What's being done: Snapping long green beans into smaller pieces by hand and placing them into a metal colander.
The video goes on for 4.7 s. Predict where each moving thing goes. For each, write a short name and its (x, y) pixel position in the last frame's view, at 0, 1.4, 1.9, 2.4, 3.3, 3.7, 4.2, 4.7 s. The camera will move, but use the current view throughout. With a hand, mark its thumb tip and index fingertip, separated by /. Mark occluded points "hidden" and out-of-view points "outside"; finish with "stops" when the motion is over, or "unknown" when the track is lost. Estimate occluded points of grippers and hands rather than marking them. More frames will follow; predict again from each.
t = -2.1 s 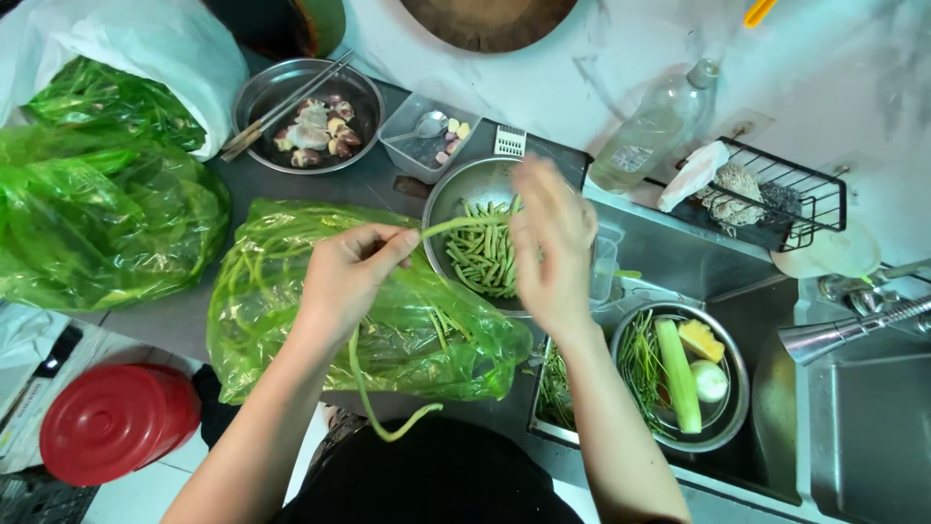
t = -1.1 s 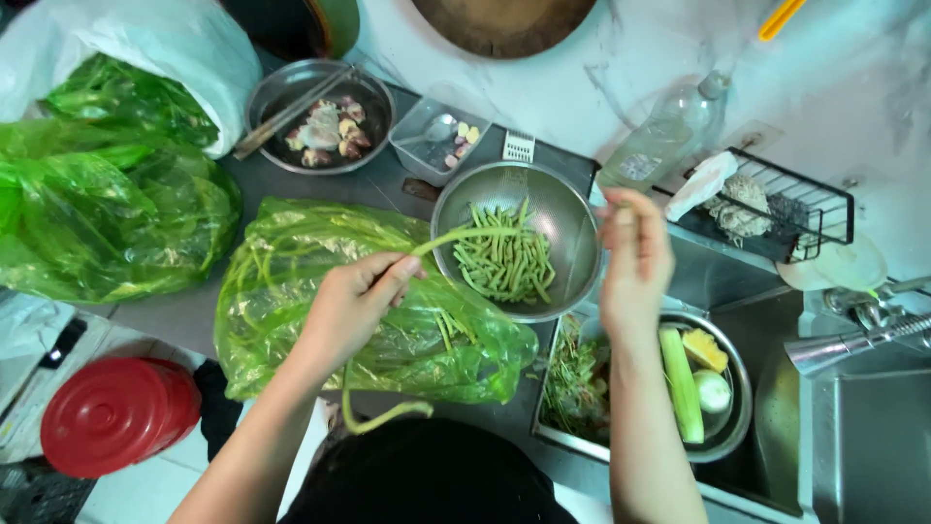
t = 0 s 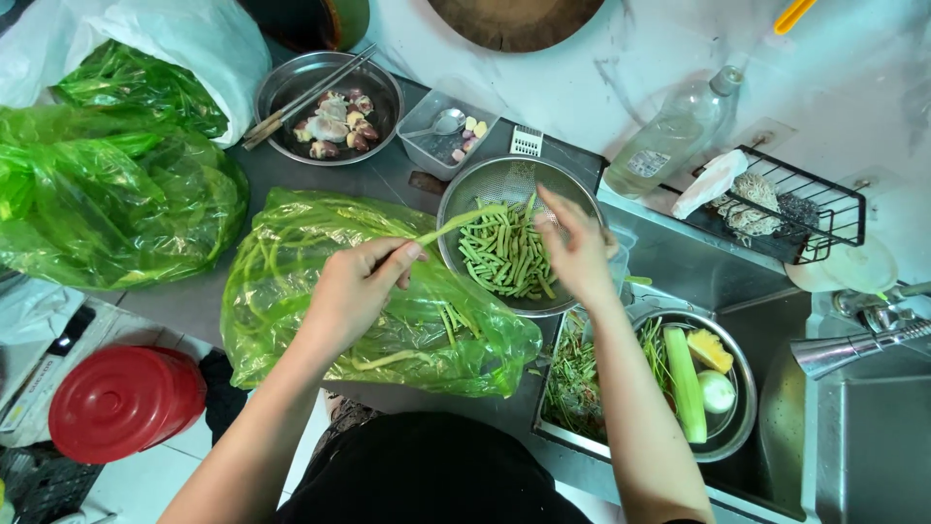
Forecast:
long green bean: (393, 262) (409, 280) (418, 267) (422, 284) (432, 295) (484, 313) (481, 289) (477, 282)
left hand: (411, 252)/(421, 258) (448, 255)/(447, 244) (427, 257)/(441, 278) (436, 266)/(450, 276) (442, 255)/(466, 272) (488, 284)/(510, 275) (480, 250)/(495, 261) (472, 251)/(486, 259)
right hand: (547, 215)/(540, 199) (472, 263)/(453, 227) (543, 216)/(528, 216) (475, 260)/(460, 231) (491, 264)/(482, 250) (517, 288)/(528, 279) (587, 370)/(586, 352) (525, 310)/(521, 298)

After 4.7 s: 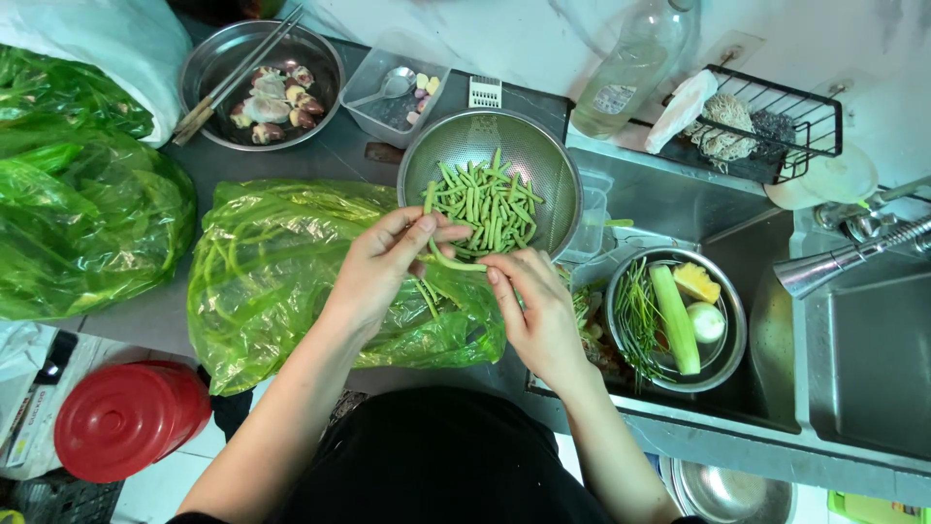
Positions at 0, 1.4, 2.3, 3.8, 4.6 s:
long green bean: (436, 253) (478, 207) hidden hidden hidden
left hand: (427, 221)/(445, 226) (474, 210)/(484, 210) (419, 305)/(439, 295) (487, 305)/(487, 284) (468, 290)/(470, 270)
right hand: (491, 276)/(485, 263) (510, 216)/(500, 206) (488, 282)/(467, 269) (583, 306)/(589, 295) (579, 305)/(584, 286)

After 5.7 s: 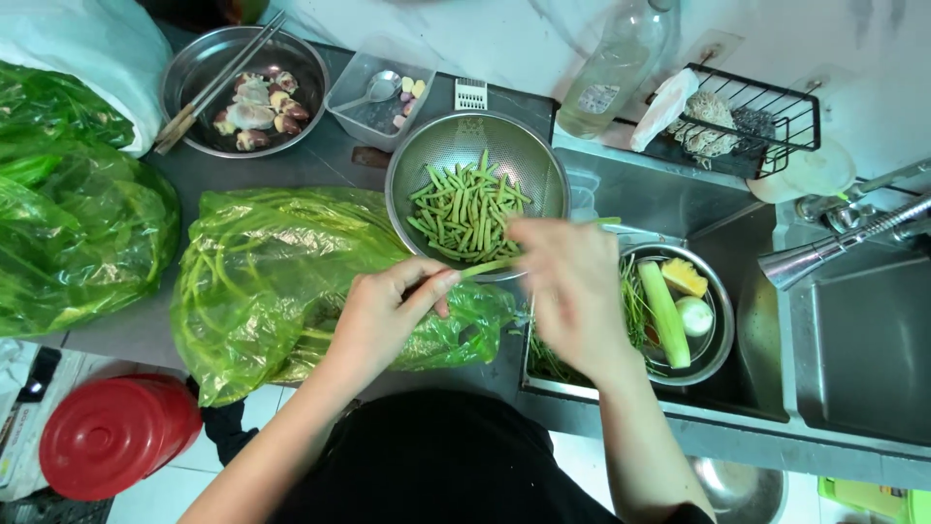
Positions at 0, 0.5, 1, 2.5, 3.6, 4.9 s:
long green bean: (436, 281) (420, 273) (419, 276) (432, 270) (455, 296) (476, 306)
left hand: (450, 278)/(452, 279) (436, 286)/(432, 266) (427, 286)/(429, 271) (443, 283)/(444, 259) (473, 304)/(473, 284) (495, 319)/(499, 300)
right hand: (525, 266)/(516, 237) (531, 254)/(521, 238) (649, 213)/(626, 204) (506, 254)/(487, 253) (555, 330)/(563, 321) (594, 318)/(595, 334)

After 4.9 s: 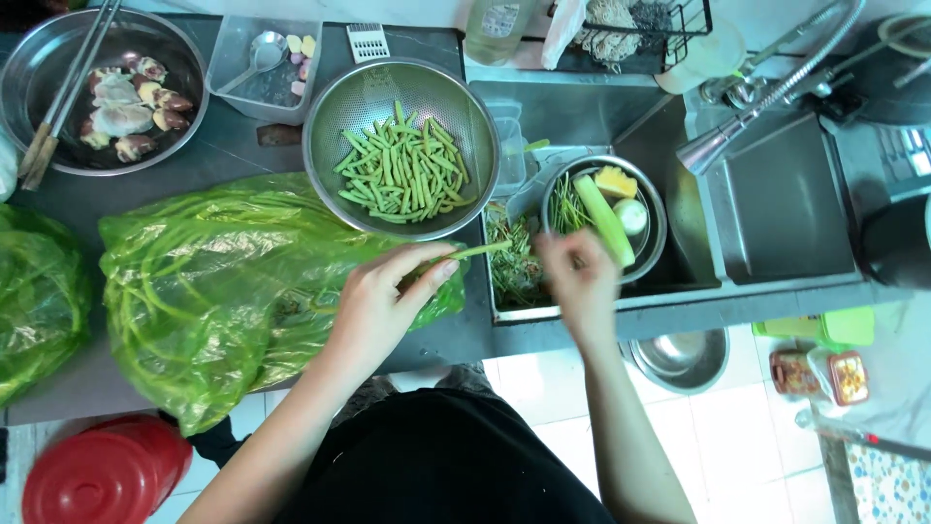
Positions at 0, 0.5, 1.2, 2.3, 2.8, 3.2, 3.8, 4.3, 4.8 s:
long green bean: (429, 262) (460, 247) (435, 233) (353, 210) (365, 196) (362, 200) (363, 195) (403, 92) (363, 185)
left hand: (452, 270)/(451, 251) (507, 239)/(497, 226) (447, 233)/(438, 225) (355, 220)/(349, 203) (368, 208)/(356, 195) (366, 212)/(357, 191) (377, 210)/(365, 185) (340, 207)/(275, 150) (362, 211)/(356, 191)
right hand: (544, 245)/(548, 260) (529, 231)/(524, 188) (502, 192)/(482, 190) (450, 165)/(437, 168) (411, 181)/(378, 138) (446, 150)/(428, 153) (416, 184)/(402, 163) (464, 129)/(455, 131) (445, 131)/(424, 133)

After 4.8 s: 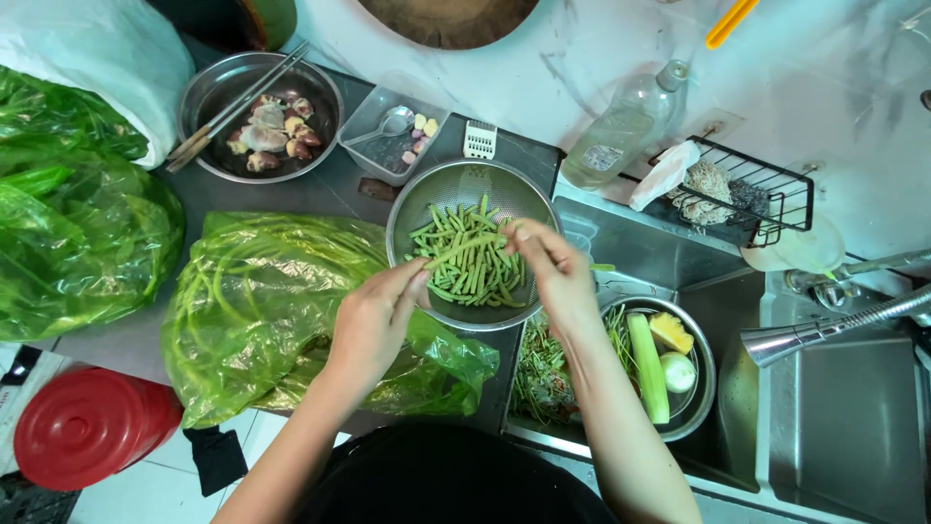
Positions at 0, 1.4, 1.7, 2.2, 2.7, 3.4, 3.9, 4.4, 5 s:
long green bean: (436, 259) (437, 273) (440, 270) (415, 261) (446, 260) (479, 269) (539, 261) hidden hidden
left hand: (427, 283)/(429, 263) (436, 279)/(446, 273) (433, 279)/(443, 282) (403, 233)/(434, 228) (432, 250)/(441, 234) (470, 274)/(461, 257) (531, 274)/(538, 252) (491, 251)/(489, 209) (420, 361)/(433, 341)
right hand: (523, 235)/(505, 230) (460, 280)/(453, 255) (473, 272)/(464, 257) (490, 253)/(487, 234) (478, 287)/(478, 287) (537, 313)/(555, 271) (550, 269)/(553, 261) (521, 256)/(533, 227) (487, 273)/(493, 273)

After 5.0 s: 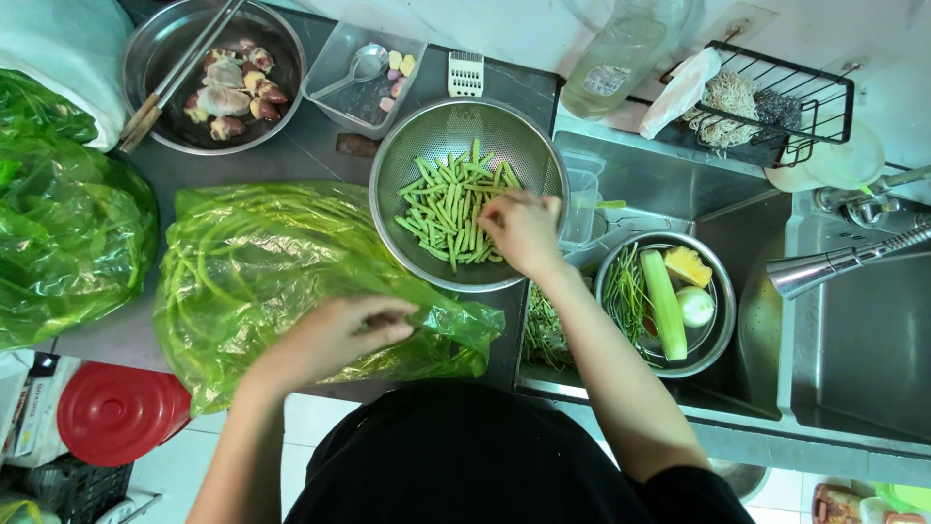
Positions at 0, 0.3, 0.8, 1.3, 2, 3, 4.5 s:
long green bean: hidden hidden hidden hidden (464, 284) (493, 280) (427, 278)
green plastic bag of long beans: (311, 291) (307, 283) (311, 274) (315, 269) (313, 285) stops
left hand: (408, 333)/(421, 308) (399, 295)/(399, 268) (405, 277)/(413, 267) (385, 284)/(414, 272) (505, 296)/(501, 280) (490, 297)/(486, 278) (420, 299)/(427, 261)
right hand: (478, 222)/(486, 221) (589, 264)/(601, 275) (432, 339)/(415, 319) (455, 323)/(454, 298) (531, 298)/(534, 263) (539, 300)/(521, 264) (536, 320)/(541, 302)

